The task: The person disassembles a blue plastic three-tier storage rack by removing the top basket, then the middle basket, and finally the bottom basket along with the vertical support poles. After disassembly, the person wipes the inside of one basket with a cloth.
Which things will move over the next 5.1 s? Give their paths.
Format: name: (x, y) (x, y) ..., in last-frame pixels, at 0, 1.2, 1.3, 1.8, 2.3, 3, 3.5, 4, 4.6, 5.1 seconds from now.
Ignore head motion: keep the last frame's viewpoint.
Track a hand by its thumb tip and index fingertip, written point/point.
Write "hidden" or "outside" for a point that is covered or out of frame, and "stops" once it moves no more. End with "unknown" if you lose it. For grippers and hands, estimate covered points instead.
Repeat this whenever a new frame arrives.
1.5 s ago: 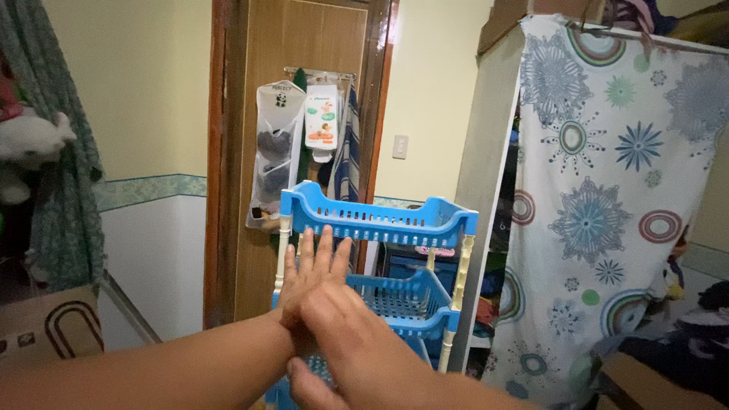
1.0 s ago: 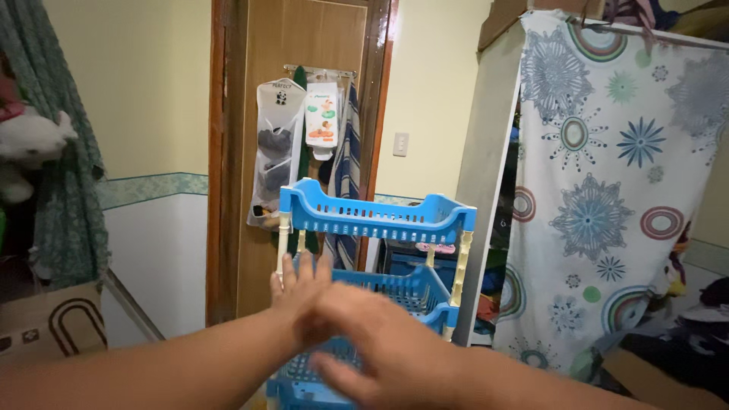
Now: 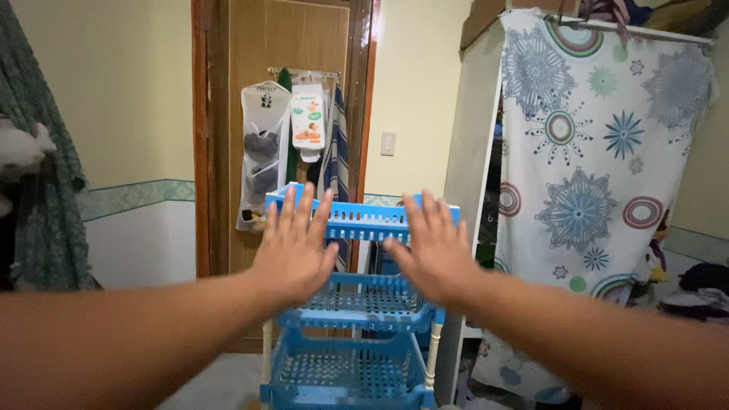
blue plastic basket with picture sticker: (362, 216) (362, 216) (362, 216) (362, 216) (362, 216) (362, 216) (374, 218) (352, 206) (358, 204) (358, 236)
left hand: (334, 248)/(326, 192) (337, 243)/(332, 192) (337, 244)/(332, 193) (320, 243)/(292, 193) (313, 225)/(315, 226) (294, 232)/(297, 230) (294, 240)/(304, 253) (291, 234)/(308, 249) (292, 235)/(312, 249) (327, 215)/(327, 213)
right hand: (390, 243)/(411, 198) (389, 248)/(409, 207) (385, 249)/(405, 205) (371, 249)/(393, 208) (337, 237)/(350, 216) (296, 227)/(281, 199) (292, 226)/(285, 215) (283, 214)/(278, 210) (281, 202)/(279, 195) (311, 193)/(320, 207)

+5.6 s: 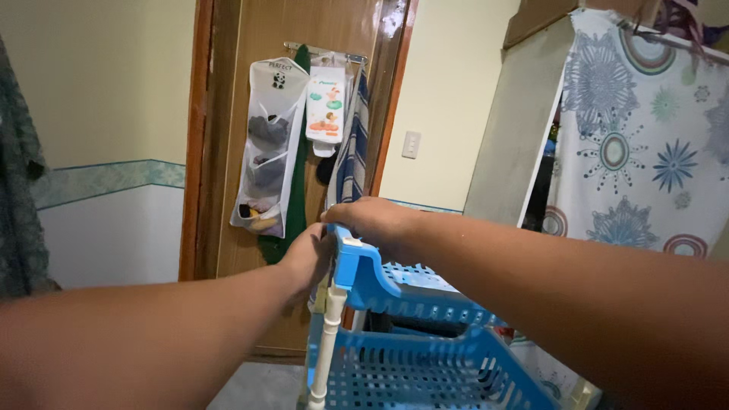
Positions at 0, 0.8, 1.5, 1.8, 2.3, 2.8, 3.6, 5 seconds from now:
blue plastic basket with picture sticker: (416, 285) (437, 277) (486, 248) (444, 288) (460, 288) (419, 247) (457, 307) (462, 282)
left hand: (337, 239)/(343, 241) (333, 235)/(347, 235) (323, 242)/(329, 247) (350, 236)/(360, 238) (393, 138)/(383, 157) (602, 350)/(658, 292) (622, 324)/(658, 287) (547, 228)/(524, 240)
right hand: (320, 212)/(326, 230) (319, 218)/(323, 218) (337, 194)/(339, 203) (345, 187)/(344, 198) (645, 297)/(609, 309) (629, 322)/(611, 314) (650, 299)/(598, 300) (523, 252)/(507, 263)

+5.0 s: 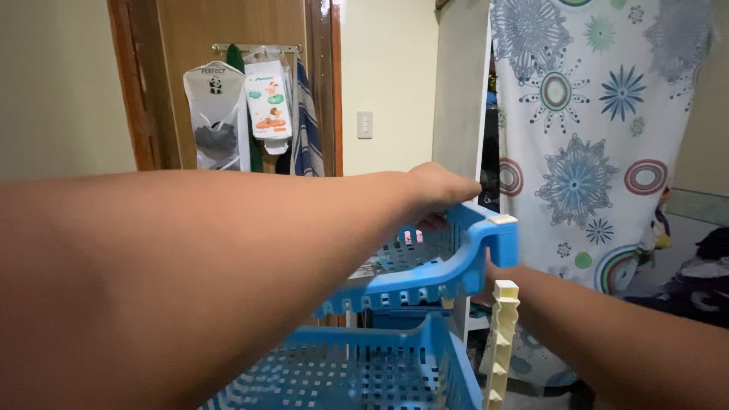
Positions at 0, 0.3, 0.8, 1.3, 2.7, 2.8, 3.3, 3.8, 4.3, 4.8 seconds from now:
blue plastic basket with picture sticker: (399, 262) (401, 245) (369, 205) (413, 89) outside outside outside stops
cream plastic support pole: (448, 301) (448, 301) (461, 268) (463, 246) hidden hidden hidden outside hidden hidden
cream plastic support pole: (500, 347) (500, 347) (500, 347) (500, 347) (500, 347) (500, 347) (500, 347) (500, 347) (509, 287) (542, 398)
left hand: (473, 189)/(456, 205) (485, 177)/(474, 192) (473, 106)/(460, 125) (488, 73)/(499, 71) outside/(385, 374) (333, 409)/(375, 376) outside/(389, 381) outside/(383, 378) outside/(446, 366) outside/(455, 366)
right hand: (462, 218)/(448, 232) (451, 202)/(440, 217) (459, 203)/(451, 220) (464, 178)/(448, 203) outside outside outside (532, 298)/(503, 301) (484, 236)/(480, 280) (518, 394)/(525, 407)

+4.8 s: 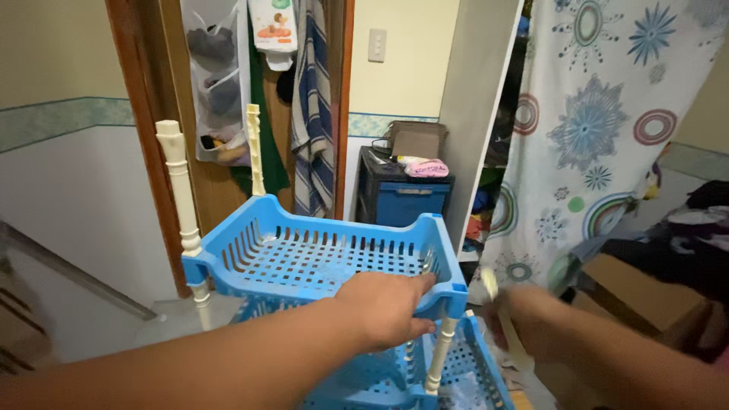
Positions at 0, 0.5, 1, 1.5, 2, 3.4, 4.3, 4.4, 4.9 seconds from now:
cream plastic support pole: (180, 188) (180, 188) (97, 190) (196, 79) (499, 295) hidden hidden hidden hidden
cream plastic support pole: (255, 150) (255, 150) (255, 150) (255, 150) (255, 150) (227, 163) (483, 233) (498, 265) hidden
left hand: (430, 333)/(430, 287) (416, 318)/(405, 261) (232, 249)/(222, 245) (238, 260)/(228, 234) (237, 244)/(227, 227) (248, 244)/(240, 226) (250, 243)/(242, 217) (255, 241)/(244, 214) (409, 277)/(425, 238)
right hand: (486, 315)/(489, 325) (494, 177)/(487, 179) (177, 167)/(173, 185) (253, 17)/(245, 41) (530, 248)/(519, 262) (235, 166)/(234, 174) (486, 214)/(478, 226) (508, 254)/(501, 272) (481, 292)/(457, 304)

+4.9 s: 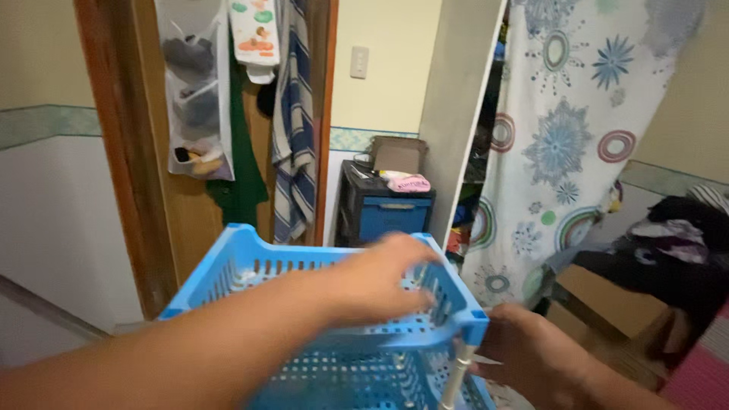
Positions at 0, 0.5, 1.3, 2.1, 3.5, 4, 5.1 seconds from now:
plain blue perforated plastic basket: (325, 290) (326, 286) (366, 306) (303, 295) (327, 301) (339, 294) (337, 269)
left hand: (426, 307)/(438, 263) (492, 337)/(484, 309) (472, 336)/(480, 306) (139, 329)/(156, 308) (162, 338)/(177, 325) (225, 255)/(250, 260) (209, 280)/(211, 275)
right hand: (490, 316)/(465, 328) (486, 339)/(470, 338) (459, 346)/(447, 334) (274, 287)/(272, 266) (209, 269)/(216, 260) (254, 260)/(251, 235) (234, 205)/(229, 208)

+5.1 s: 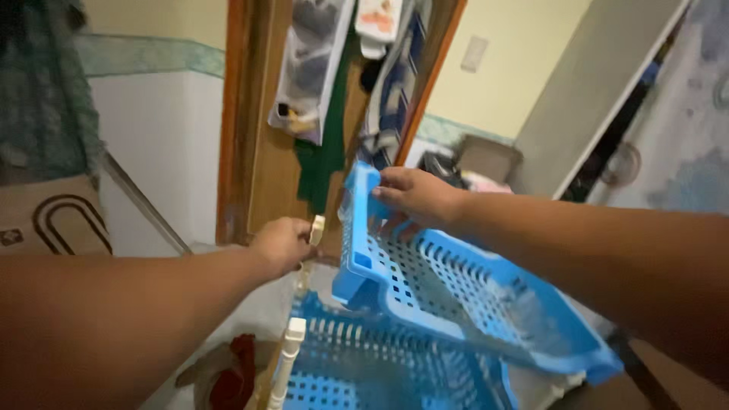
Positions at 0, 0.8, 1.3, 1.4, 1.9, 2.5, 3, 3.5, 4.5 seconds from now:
plain blue perforated plastic basket: (456, 285) (430, 331) (426, 347) (430, 349) (480, 293) (646, 213) outside outside outside
cream plastic support pole: outside outside outside outside outside outside outside outside (611, 331)
left hand: (309, 249)/(311, 244) (489, 257)/(483, 233) (496, 281)/(482, 271) (498, 282)/(481, 273) (564, 201)/(556, 188) (596, 80)/(569, 63) (506, 317)/(455, 300) outside outside
right hand: (369, 189)/(358, 189) (538, 290)/(513, 283) (509, 294)/(493, 294) (505, 294)/(490, 295) (577, 291)/(547, 292) (678, 293)/(637, 293) (658, 366)/(642, 367) (598, 336)/(574, 326) (588, 277)/(593, 313)

